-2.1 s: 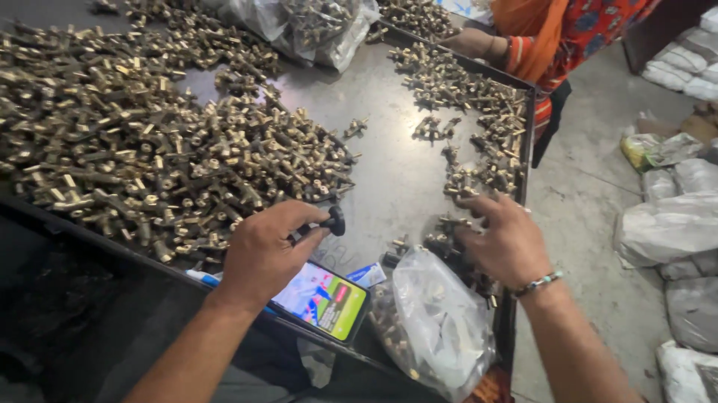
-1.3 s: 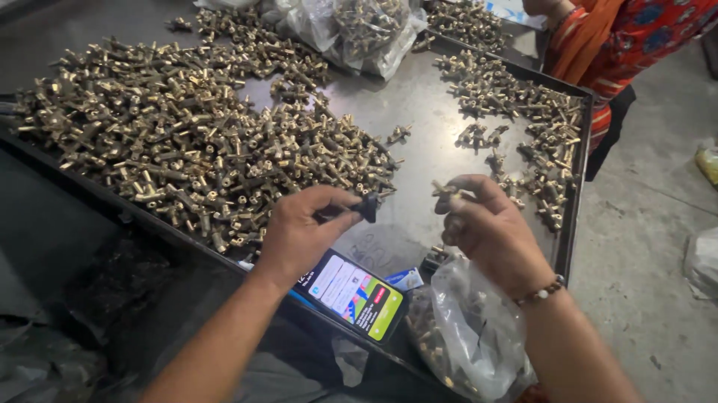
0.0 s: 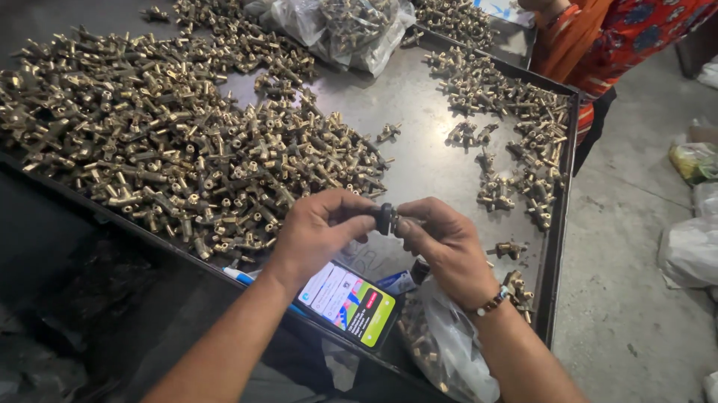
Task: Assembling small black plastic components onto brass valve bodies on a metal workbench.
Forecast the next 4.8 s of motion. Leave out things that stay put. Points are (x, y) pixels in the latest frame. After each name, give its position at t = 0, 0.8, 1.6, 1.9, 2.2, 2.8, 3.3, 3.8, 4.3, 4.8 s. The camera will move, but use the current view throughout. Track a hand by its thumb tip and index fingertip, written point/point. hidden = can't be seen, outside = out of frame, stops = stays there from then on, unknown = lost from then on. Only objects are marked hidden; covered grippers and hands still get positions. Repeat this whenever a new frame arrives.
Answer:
black plastic knob: (384, 218) (376, 205) (378, 209) (382, 208) (383, 212) (383, 222) (395, 222) (383, 208) (389, 218) (392, 219)
brass valve body: (402, 224) (406, 142) hidden hidden hidden hidden hidden hidden hidden hidden
brass valve body: hidden hidden (470, 213) (422, 209) (409, 219) (400, 222) (414, 225) hidden hidden hidden
brass valve body: (504, 250) (504, 250) (504, 250) (504, 250) (504, 250) (504, 250) (504, 250) (504, 250) (515, 244) (416, 229)
left hand: (371, 225)/(376, 212) (366, 214)/(360, 200) (370, 220)/(365, 206) (375, 219)/(375, 205) (374, 222)/(374, 207) (371, 223)/(376, 209) (384, 229)/(382, 215) (375, 217)/(373, 202) (379, 225)/(376, 210) (383, 227)/(384, 214)
right hand: (403, 224)/(397, 219) (428, 149)/(415, 156) (466, 222)/(471, 217) (436, 208)/(430, 203) (421, 218)/(416, 210) (405, 236)/(406, 225) (422, 220)/(417, 219) (456, 179)/(465, 129) (514, 251)/(519, 239) (420, 241)/(418, 229)

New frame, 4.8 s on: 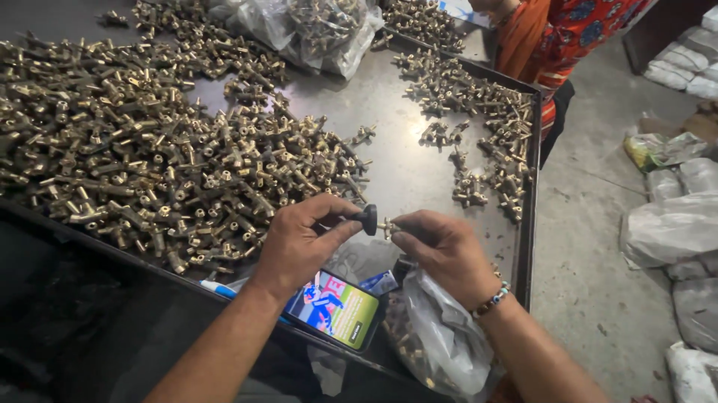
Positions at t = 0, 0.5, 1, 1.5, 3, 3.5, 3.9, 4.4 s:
black plastic knob: (367, 219) (370, 224) (372, 228) (350, 206) (345, 203) (359, 214) (354, 222) (372, 224)
brass valve body: (390, 228) (388, 228) (390, 232) (393, 164) hidden hidden hidden hidden
brass valve body: hidden hidden hidden hidden (398, 204) (387, 211) (373, 222) (388, 230)
left hand: (358, 228)/(358, 215) (361, 230)/(362, 215) (361, 233)/(365, 216) (342, 217)/(337, 203) (339, 215)/(337, 200) (351, 224)/(352, 208) (342, 224)/(346, 216) (359, 233)/(357, 220)
right hand: (396, 239)/(393, 228) (394, 241)/(393, 226) (392, 239)/(388, 238) (411, 180)/(399, 164) (408, 210)/(400, 196) (396, 217)/(394, 204) (381, 237)/(381, 225) (395, 224)/(389, 222)

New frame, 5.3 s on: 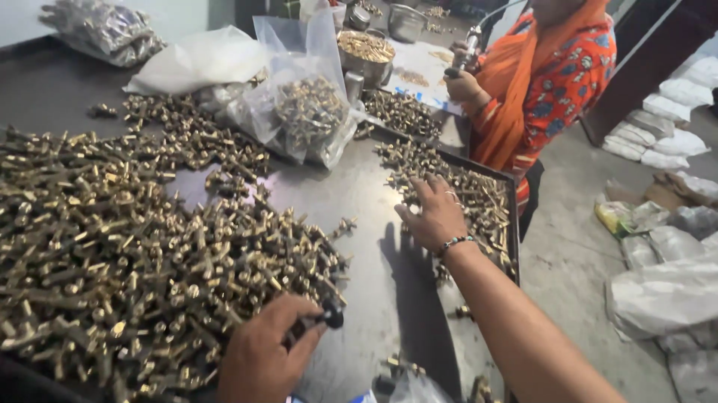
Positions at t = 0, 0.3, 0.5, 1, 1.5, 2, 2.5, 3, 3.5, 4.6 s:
black plastic knob: (330, 315) (338, 328) (342, 326) (337, 323) (325, 312) (332, 333) (328, 334) (337, 329) (315, 305) (325, 319)
handful of brass valve bodies: (422, 193) (415, 196) (421, 230) (430, 305) stops
brass valve body: hidden hidden (397, 206) (391, 211) (356, 302) (347, 337) (345, 345) (363, 323) hidden hidden
left hand: (319, 330)/(312, 312) (326, 347)/(323, 322) (328, 344)/(327, 318) (326, 338)/(321, 321) (316, 323)/(311, 309) (319, 343)/(322, 324) (313, 341)/(321, 325) (328, 339)/(327, 322) (302, 319)/(297, 304) (315, 329)/(312, 312)
right hand: (399, 208)/(415, 178) (404, 203)/(411, 176) (405, 230)/(403, 217) (385, 210)/(401, 197) (362, 313)/(360, 301) (356, 349)/(345, 325) (352, 351)/(347, 336) (373, 318)/(370, 325) (410, 276)/(404, 258) (359, 311)/(352, 319)

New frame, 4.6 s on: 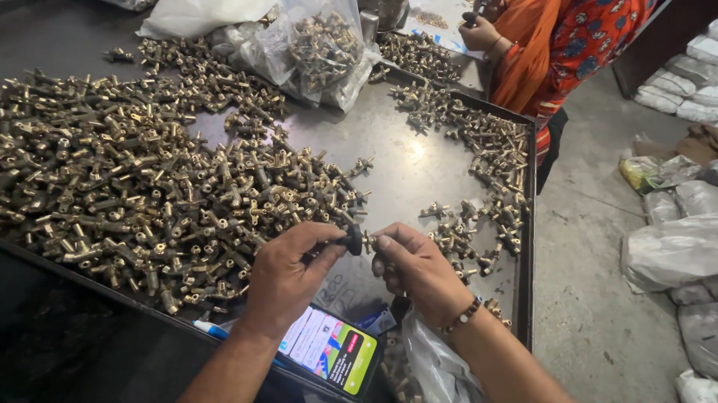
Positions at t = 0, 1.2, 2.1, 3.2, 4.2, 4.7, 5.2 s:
brass valve body: hidden hidden hidden hidden (390, 229) (380, 251) (374, 247)
right hand: (381, 239)/(375, 247) (424, 215)/(419, 187) (386, 237)/(381, 232) (387, 237)/(381, 239) (404, 225)/(401, 223) (386, 250)/(383, 244) (381, 250)/(378, 241)

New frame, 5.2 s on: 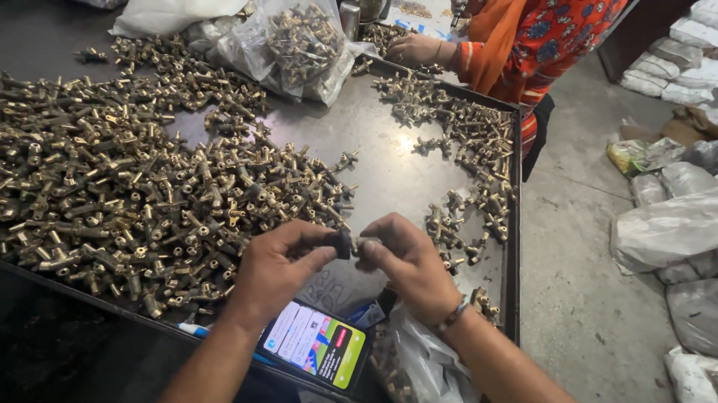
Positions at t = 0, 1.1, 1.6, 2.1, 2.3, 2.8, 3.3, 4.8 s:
black plastic knob: (341, 243) (336, 241) (338, 241) (335, 233) (330, 231) (336, 243) (343, 244) (339, 237)
brass valve body: hidden hidden (408, 217) (365, 222) (358, 228) (352, 242) (360, 246) hidden
left hand: (332, 254)/(332, 237) (327, 249)/(320, 235) (331, 252)/(324, 237) (328, 246)/(322, 230) (324, 242)/(320, 230) (325, 253)/(326, 234) (333, 253)/(331, 235) (332, 248)/(328, 231)
right hand: (368, 247)/(365, 238) (434, 217)/(425, 214) (399, 219)/(414, 211) (374, 217)/(369, 213) (370, 227)/(367, 222) (359, 254)/(357, 242) (367, 243)/(360, 238) (382, 228)/(377, 224)

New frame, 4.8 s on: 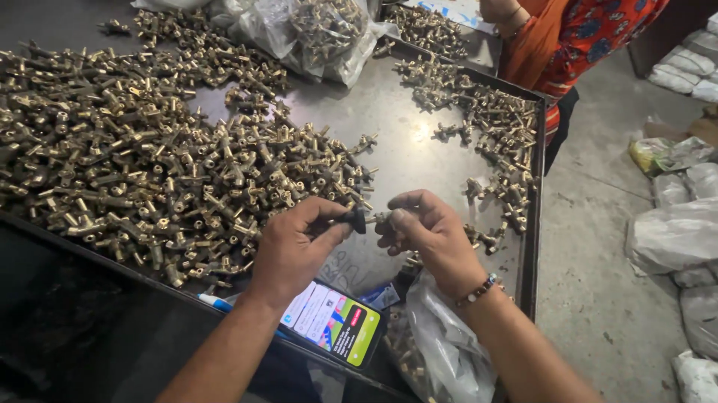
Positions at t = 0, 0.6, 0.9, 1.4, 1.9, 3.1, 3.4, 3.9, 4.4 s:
black plastic knob: (356, 218) (360, 224) (356, 233) (363, 229) (345, 209) (350, 230) (353, 232) (353, 236) (348, 211)
brass valve body: (384, 221) (377, 230) (372, 232) (379, 233) hidden hidden hidden hidden hidden
brass valve body: hidden hidden hidden hidden hidden (370, 231) (371, 237) (375, 241) (370, 207)
left hand: (349, 229)/(345, 212) (351, 233)/(351, 218) (344, 239)/(350, 226) (352, 240)/(352, 227) (337, 223)/(331, 208) (339, 239)/(339, 223) (341, 241)/(343, 229) (341, 246)/(339, 232) (338, 225)/(334, 207)
right hand: (398, 213)/(393, 208) (384, 232)/(381, 223) (380, 242)/(375, 230) (386, 227)/(379, 227) (411, 187)/(413, 144) (378, 228)/(371, 232) (375, 237)/(368, 232) (376, 226)/(375, 250) (374, 195)/(368, 220)

